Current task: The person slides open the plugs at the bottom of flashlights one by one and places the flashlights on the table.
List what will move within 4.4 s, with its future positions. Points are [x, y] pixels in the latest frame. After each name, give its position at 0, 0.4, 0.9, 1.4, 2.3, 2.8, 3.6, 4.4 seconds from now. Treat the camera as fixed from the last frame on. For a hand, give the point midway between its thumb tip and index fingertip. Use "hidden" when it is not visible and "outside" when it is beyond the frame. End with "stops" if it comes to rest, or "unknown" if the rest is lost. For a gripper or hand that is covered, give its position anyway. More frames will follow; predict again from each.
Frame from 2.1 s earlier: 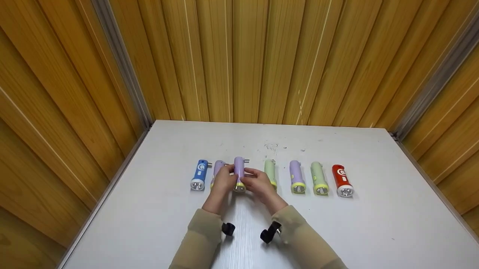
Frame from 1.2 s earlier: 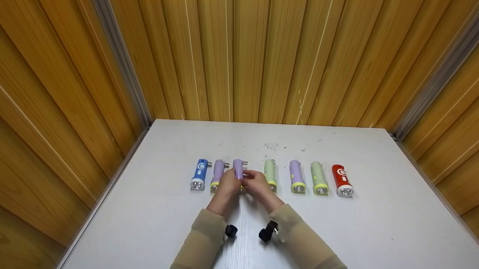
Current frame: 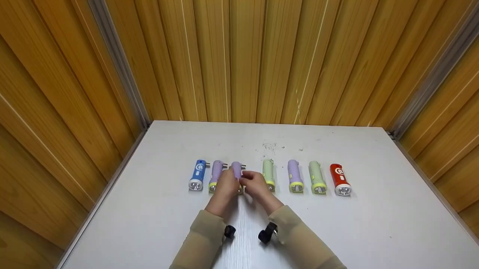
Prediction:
right hand: [245, 178] [246, 176] [255, 171] [268, 168] [278, 173] stops

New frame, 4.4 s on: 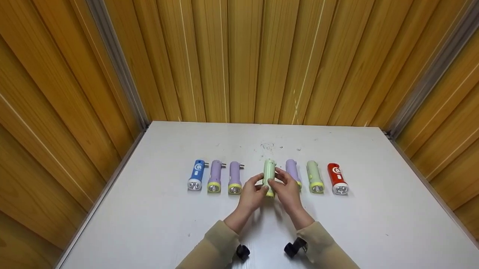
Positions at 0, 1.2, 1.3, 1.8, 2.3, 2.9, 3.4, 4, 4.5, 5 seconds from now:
light green flashlight: [269, 178] [269, 178] [268, 178] [262, 183] [257, 186] stops
left hand: [270, 183] [269, 182] [269, 181] [260, 172] [261, 173] stops
right hand: [276, 176] [275, 177] [274, 177] [268, 180] [263, 182] stops

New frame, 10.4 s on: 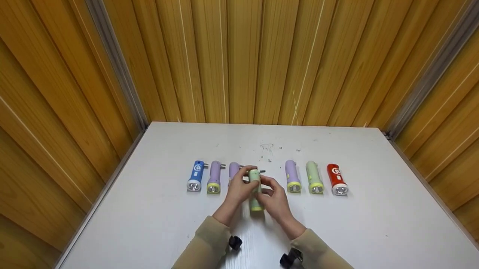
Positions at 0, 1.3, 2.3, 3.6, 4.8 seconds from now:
light green flashlight: [255, 190] [259, 186] [257, 185] [256, 182] [258, 178]

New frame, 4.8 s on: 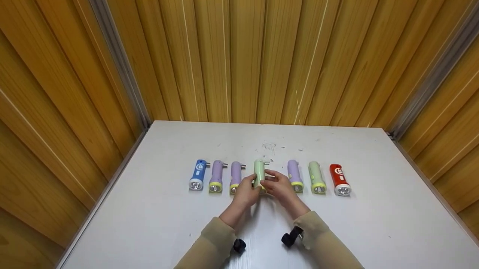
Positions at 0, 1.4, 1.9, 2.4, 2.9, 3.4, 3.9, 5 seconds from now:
left hand: [262, 183] [261, 185] [262, 185] [261, 180] [271, 176] [286, 175] [292, 176] [296, 179]
right hand: [266, 179] [264, 181] [265, 181] [267, 180] [274, 174] [291, 168] [303, 170] [302, 173]

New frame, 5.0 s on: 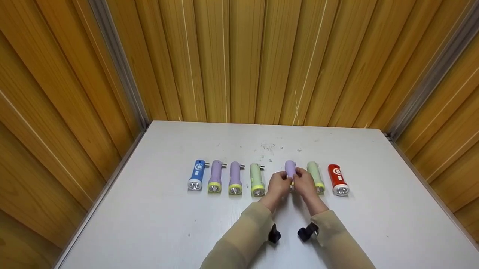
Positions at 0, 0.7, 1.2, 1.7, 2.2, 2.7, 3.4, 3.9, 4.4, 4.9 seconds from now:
purple flashlight: [290, 176] [287, 174] [284, 173] [279, 172] [274, 175] stops
left hand: [295, 179] [291, 177] [287, 176] [281, 176] [276, 180] [276, 181] [277, 183] [277, 184] [277, 183] [272, 180]
right hand: [300, 173] [296, 173] [292, 173] [286, 173] [281, 173] stops

